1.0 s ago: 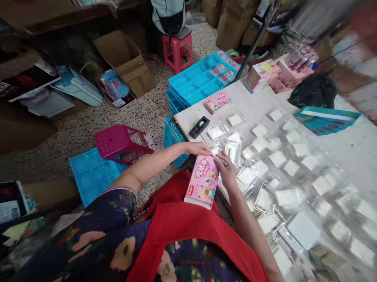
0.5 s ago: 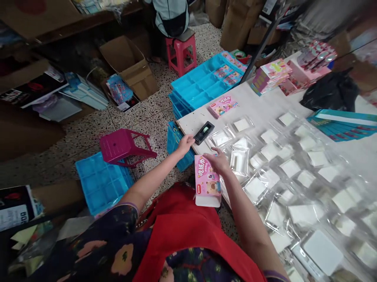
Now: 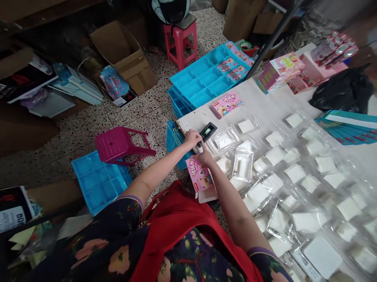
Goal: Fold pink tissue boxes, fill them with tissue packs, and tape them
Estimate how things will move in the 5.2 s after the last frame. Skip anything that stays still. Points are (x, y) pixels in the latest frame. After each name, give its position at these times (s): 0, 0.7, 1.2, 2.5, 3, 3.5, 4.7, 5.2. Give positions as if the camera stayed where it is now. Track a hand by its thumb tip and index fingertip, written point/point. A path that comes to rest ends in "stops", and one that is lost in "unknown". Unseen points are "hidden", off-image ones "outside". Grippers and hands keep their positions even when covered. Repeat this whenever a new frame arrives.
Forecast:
pink tissue box: (200, 177) (198, 161) (203, 167) hidden (301, 254) (288, 238) (240, 207) (233, 196)
clear plastic tissue pack: (243, 165) (243, 165) (243, 165) (243, 165) (245, 159) (270, 220) hidden hidden
left hand: (201, 140)/(201, 140) (196, 161)/(193, 152) (197, 195)/(204, 194) (257, 176)/(242, 158) (249, 173)/(242, 155) (246, 221)/(275, 219) (263, 179)/(252, 181) (254, 176)/(254, 176)
right hand: (191, 157)/(202, 142) (195, 167)/(211, 152) (214, 171)/(213, 154) unknown

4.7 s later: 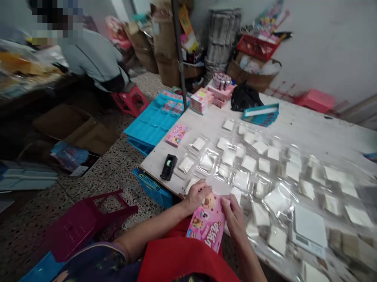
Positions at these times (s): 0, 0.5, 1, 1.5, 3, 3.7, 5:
pink tissue box: (207, 223) (198, 216) (195, 217) (190, 201) (190, 182) (178, 123) hidden
left hand: (211, 187)/(209, 192) (204, 188)/(209, 186) (198, 188)/(196, 190) (165, 170)/(167, 169) (183, 180)/(177, 164) (180, 136)/(174, 126) outside
right hand: (222, 199)/(220, 199) (209, 191)/(212, 188) (201, 189)/(201, 190) (180, 180)/(186, 174) (187, 176)/(194, 165) (221, 176)/(225, 172) unknown

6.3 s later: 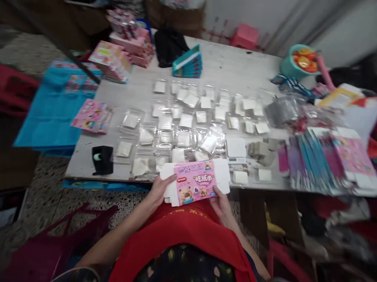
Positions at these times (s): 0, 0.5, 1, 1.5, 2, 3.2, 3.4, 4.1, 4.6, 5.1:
bunch of flat pink box blanks: (195, 182) (243, 198) (190, 181) (126, 192) (139, 174) (139, 163) (134, 159) stops
pink tissue box: hidden hidden hidden hidden hidden hidden (127, 174) (125, 182) (123, 195) (114, 199)
left hand: (180, 175)/(179, 168) (229, 188)/(225, 181) (164, 189)/(163, 181) (97, 195)/(102, 187) (119, 164)/(117, 157) (131, 153)/(128, 155) (112, 164)/(120, 164) (114, 168)/(120, 150) (113, 169)/(122, 164) (106, 175)/(111, 170)
right hand: (215, 186)/(216, 178) (256, 207)/(256, 200) (209, 180)/(209, 170) (157, 184)/(158, 182) (153, 182)/(161, 174) (149, 166)/(152, 168) (132, 173)/(139, 166) (125, 162)/(140, 148) (121, 168)/(135, 155) (112, 171)/(124, 158)

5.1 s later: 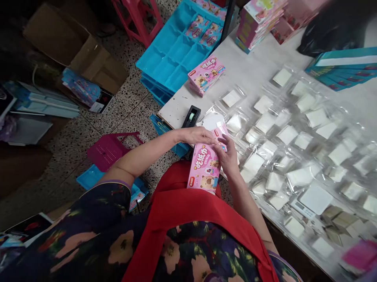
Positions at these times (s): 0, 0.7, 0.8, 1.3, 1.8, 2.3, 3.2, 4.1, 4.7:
pink tissue box: (204, 167) (198, 162) (200, 162) (203, 158) (227, 161) (271, 172) (342, 237) (321, 219) (247, 200)
clear plastic tissue pack: (300, 176) (300, 176) (300, 176) (300, 176) (300, 176) (300, 176) (325, 187) (308, 202) hidden
left hand: (212, 144)/(216, 142) (186, 130)/(186, 129) (187, 129)/(186, 128) (179, 132)/(178, 135) (225, 171)/(222, 147) (264, 178)/(259, 162) (311, 200)/(321, 180) (319, 228)/(321, 190) (254, 170)/(248, 163)
right hand: (216, 144)/(222, 136) (183, 146)/(188, 133) (183, 147)/(187, 133) (188, 140)/(199, 125) (222, 170)/(229, 144) (284, 189)/(286, 158) (319, 236)/(355, 234) (320, 231)/(315, 201) (264, 178)/(264, 174)

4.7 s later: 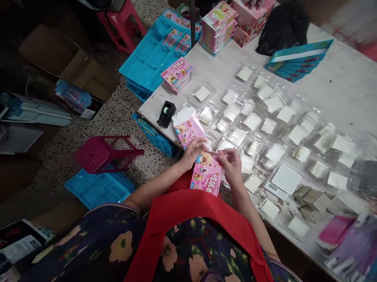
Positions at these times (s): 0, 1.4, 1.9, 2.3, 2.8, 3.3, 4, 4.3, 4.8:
pink tissue box: (207, 175) hidden hidden (169, 152) (171, 152) (153, 123) (171, 63) stops

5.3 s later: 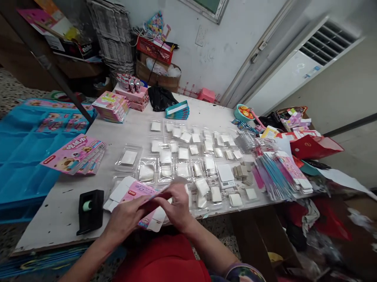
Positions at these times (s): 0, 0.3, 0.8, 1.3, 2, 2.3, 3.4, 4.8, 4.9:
pink tissue box: (159, 197) (156, 223) (151, 240) (142, 244) (135, 244) (133, 246) (164, 204) (217, 188) (216, 189)
clear plastic tissue pack: hidden hidden (184, 191) (184, 191) (184, 191) (184, 191) (184, 191) (205, 198) (204, 198)
left hand: (151, 207)/(154, 201) (156, 195)/(152, 184) (153, 208)/(158, 202) (137, 212)/(140, 208) (92, 227)/(94, 226) unknown
right hand: (154, 201)/(159, 194) (161, 192)/(163, 186) (152, 209)/(162, 187) (145, 210)/(148, 201) (98, 255)/(99, 221) (96, 246)/(105, 210) (177, 213)/(171, 187) (221, 199)/(214, 175) (221, 199)/(212, 176)

